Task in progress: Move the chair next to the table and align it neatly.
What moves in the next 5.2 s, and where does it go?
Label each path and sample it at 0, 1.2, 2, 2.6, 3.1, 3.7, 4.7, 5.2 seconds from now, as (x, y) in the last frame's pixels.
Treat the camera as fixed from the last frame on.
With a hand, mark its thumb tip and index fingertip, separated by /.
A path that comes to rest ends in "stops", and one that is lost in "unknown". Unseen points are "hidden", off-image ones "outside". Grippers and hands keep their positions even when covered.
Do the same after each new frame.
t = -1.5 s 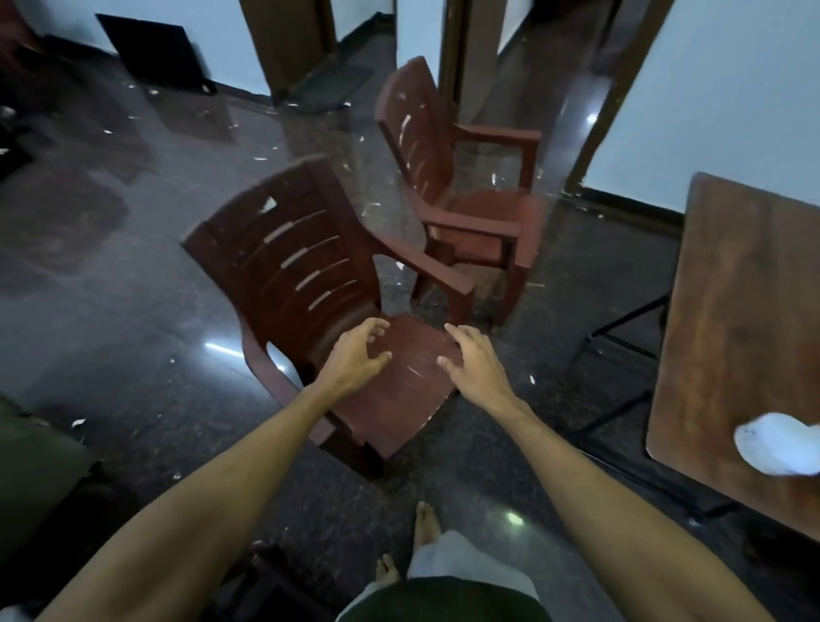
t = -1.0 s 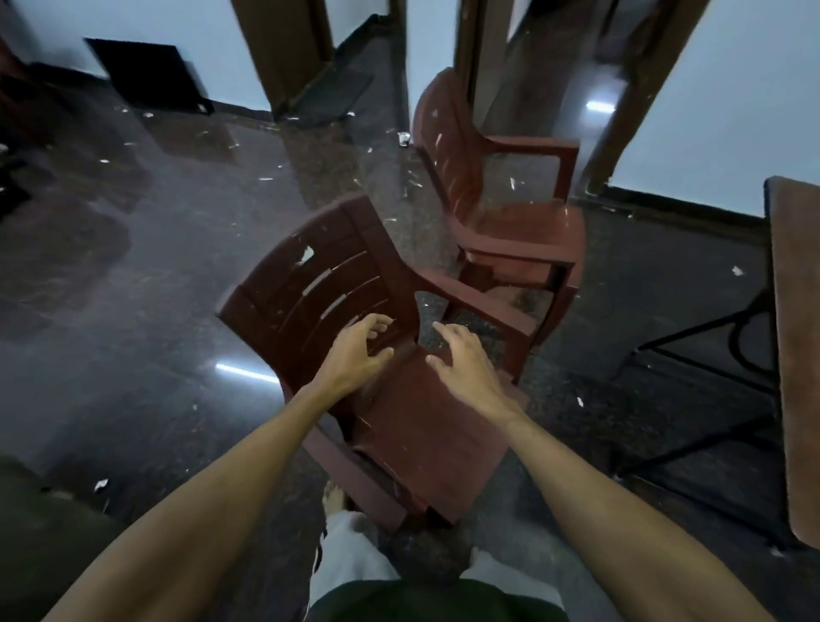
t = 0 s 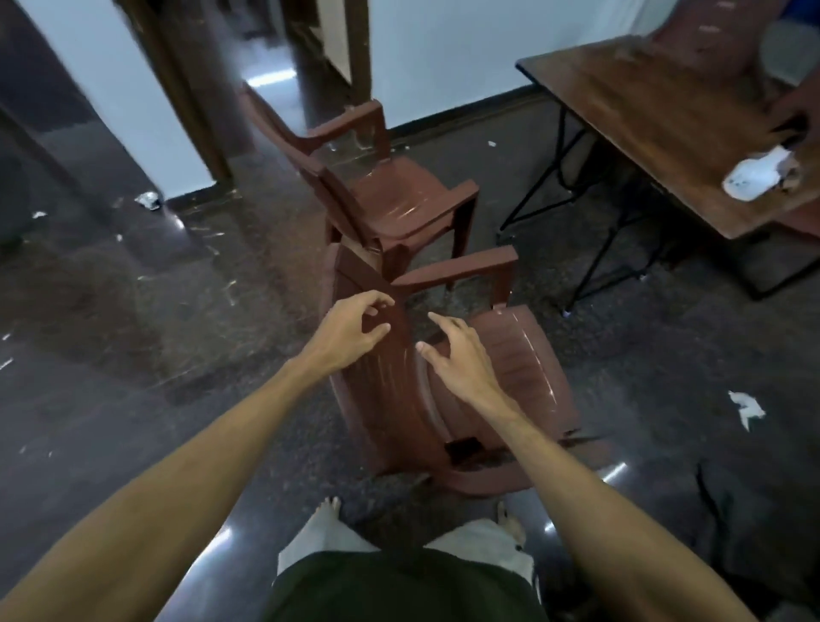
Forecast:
brown plastic armchair: (436, 385) (466, 373) (517, 317) (527, 309) (526, 307) (532, 303) (561, 350) (561, 350)
left hand: (388, 327)/(391, 303) (331, 301)/(364, 308) (428, 247)/(445, 257) (449, 238)/(461, 246) (448, 237)/(466, 248) (455, 234)/(472, 244) (328, 130)/(361, 115) (245, 127)/(279, 129)
right hand: (420, 342)/(432, 312) (350, 397)/(369, 368) (479, 321)/(480, 289) (504, 309)/(502, 283) (504, 306)/(501, 280) (515, 308)/(510, 282) (335, 140)/(373, 130) (269, 153)/(289, 149)

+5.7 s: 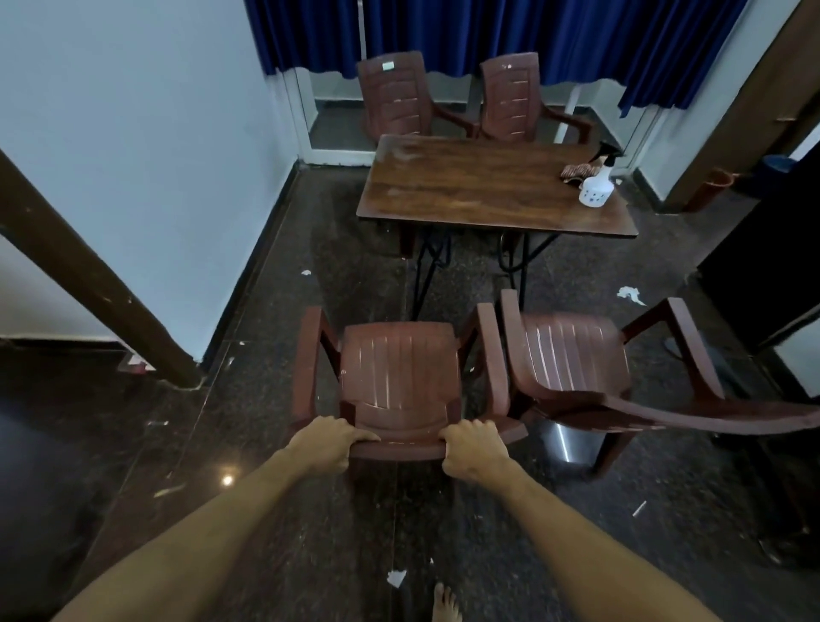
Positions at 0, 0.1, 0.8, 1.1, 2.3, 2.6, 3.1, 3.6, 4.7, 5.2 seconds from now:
brown plastic armchair: (401, 389) (405, 379) (404, 364) (405, 365) (423, 160) stops
left hand: (343, 448)/(380, 432) (346, 433)/(384, 419) (345, 403)/(383, 392) (350, 409)/(381, 393) (224, 255)/(231, 240) (230, 207)/(237, 195) (252, 143)/(258, 137) (280, 89)/(289, 84) (354, 41)/(366, 40) (379, 53)/(391, 51)
right hand: (453, 454)/(449, 445) (455, 438)/(452, 432) (448, 413)/(443, 403) (444, 418)/(443, 406) (254, 258)/(266, 236) (253, 213)/(265, 196) (271, 148)/(281, 136) (294, 94)/(305, 87) (353, 46)/(367, 48) (365, 61)/(378, 64)

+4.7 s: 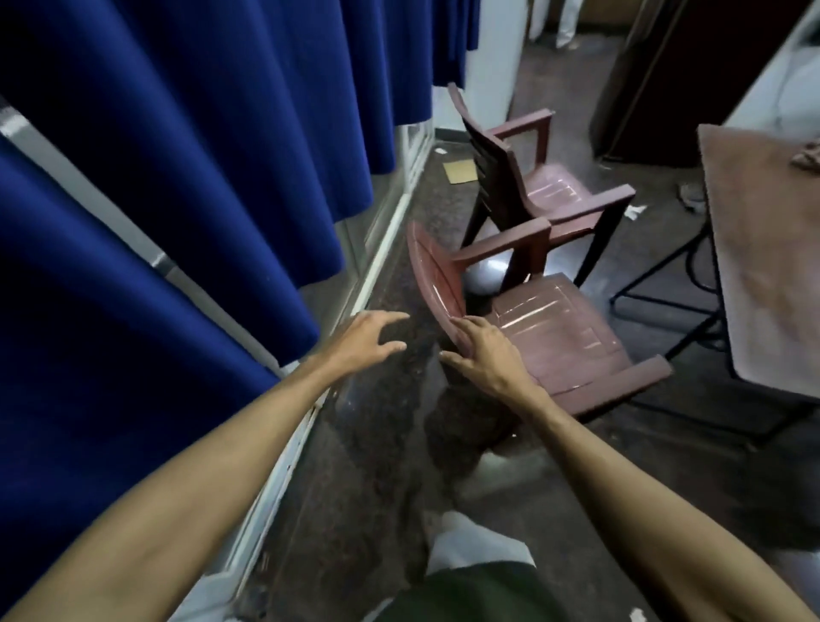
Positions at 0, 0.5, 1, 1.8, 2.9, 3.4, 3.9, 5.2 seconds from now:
brown plastic armchair: (525, 333) (508, 325) (519, 326) (554, 310) (543, 321) (550, 329) (554, 333) (554, 368)
brown plastic armchair: (536, 192) (536, 192) (536, 192) (536, 192) (536, 192) (536, 192) (536, 192) (516, 186)
left hand: (405, 344)/(407, 312) (402, 298)/(437, 268) (418, 284)/(448, 301) (468, 222)/(489, 242) (461, 185)/(475, 208) (461, 189)/(475, 212) (465, 190)/(479, 212) (445, 117)/(477, 118)
right hand: (441, 355)/(454, 319) (430, 344)/(463, 313) (450, 336)/(456, 329) (477, 278)/(488, 274) (447, 242)/(465, 242) (450, 248)/(470, 243) (458, 250)/(477, 244) (464, 145)/(494, 124)

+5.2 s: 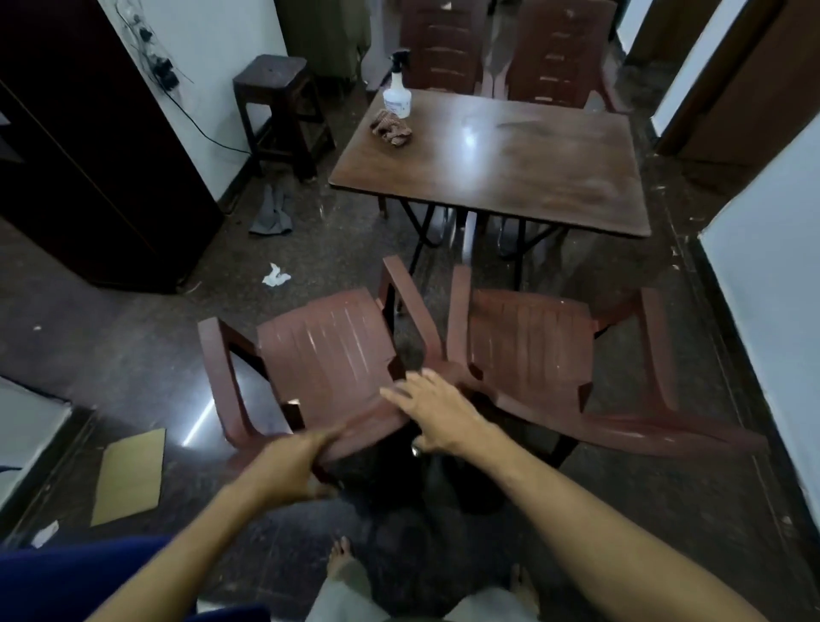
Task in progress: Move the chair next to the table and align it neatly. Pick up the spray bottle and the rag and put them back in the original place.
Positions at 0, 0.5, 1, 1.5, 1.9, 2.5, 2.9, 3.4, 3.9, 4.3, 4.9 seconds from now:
brown plastic armchair: (336, 378) (331, 358) (347, 343) (349, 344) (352, 342) (350, 342) (353, 333) stops
left hand: (334, 483)/(345, 416) (248, 426)/(292, 402) (250, 391)/(295, 378) (236, 399)/(282, 386) (238, 394)/(287, 380) (261, 406)/(285, 377) (209, 318)/(229, 312) (143, 252)/(158, 238) (190, 163)/(205, 157) (238, 121)/(255, 120) (327, 76)/(343, 78)
right hand: (419, 442)/(387, 385) (355, 415)/(356, 401) (351, 404)/(351, 391) (335, 411)/(334, 401) (337, 407)/(336, 397) (272, 424)/(308, 382) (265, 338)/(282, 311) (187, 272)/(207, 246) (218, 184)/(237, 168) (259, 144)/(279, 134) (337, 101)/(357, 97)

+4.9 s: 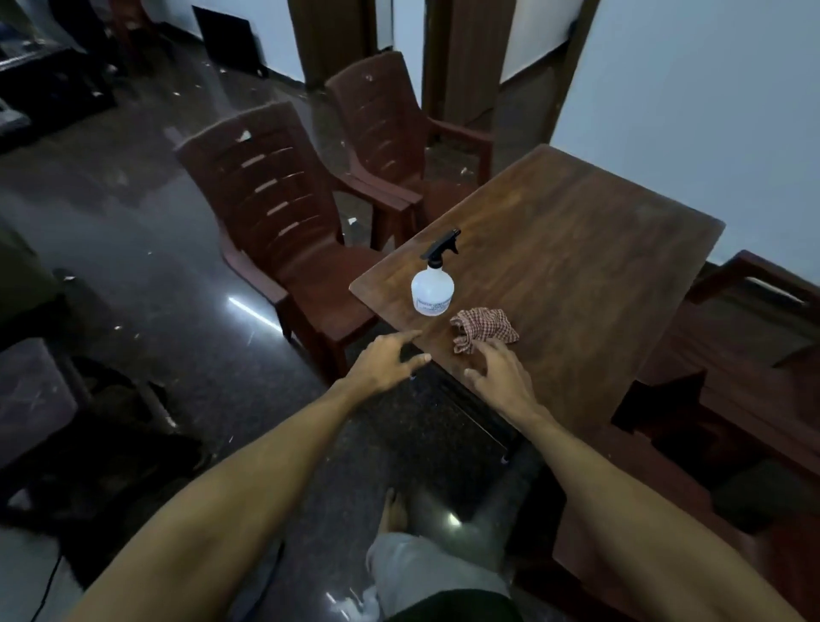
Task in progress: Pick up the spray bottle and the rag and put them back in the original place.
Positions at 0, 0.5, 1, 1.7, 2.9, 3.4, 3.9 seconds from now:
white spray bottle with black nozzle: (433, 285) (434, 286) (434, 273) (348, 380) outside outside outside
red checkered rag: (483, 328) (479, 326) (464, 326) (315, 465) outside outside outside
left hand: (431, 356)/(421, 332) (442, 281)/(435, 251) (443, 258)/(443, 258) (326, 376)/(350, 379) outside outside outside
right hand: (468, 370)/(477, 339) (456, 337)/(472, 301) (457, 338)/(471, 306) (271, 450)/(312, 451) outside outside outside

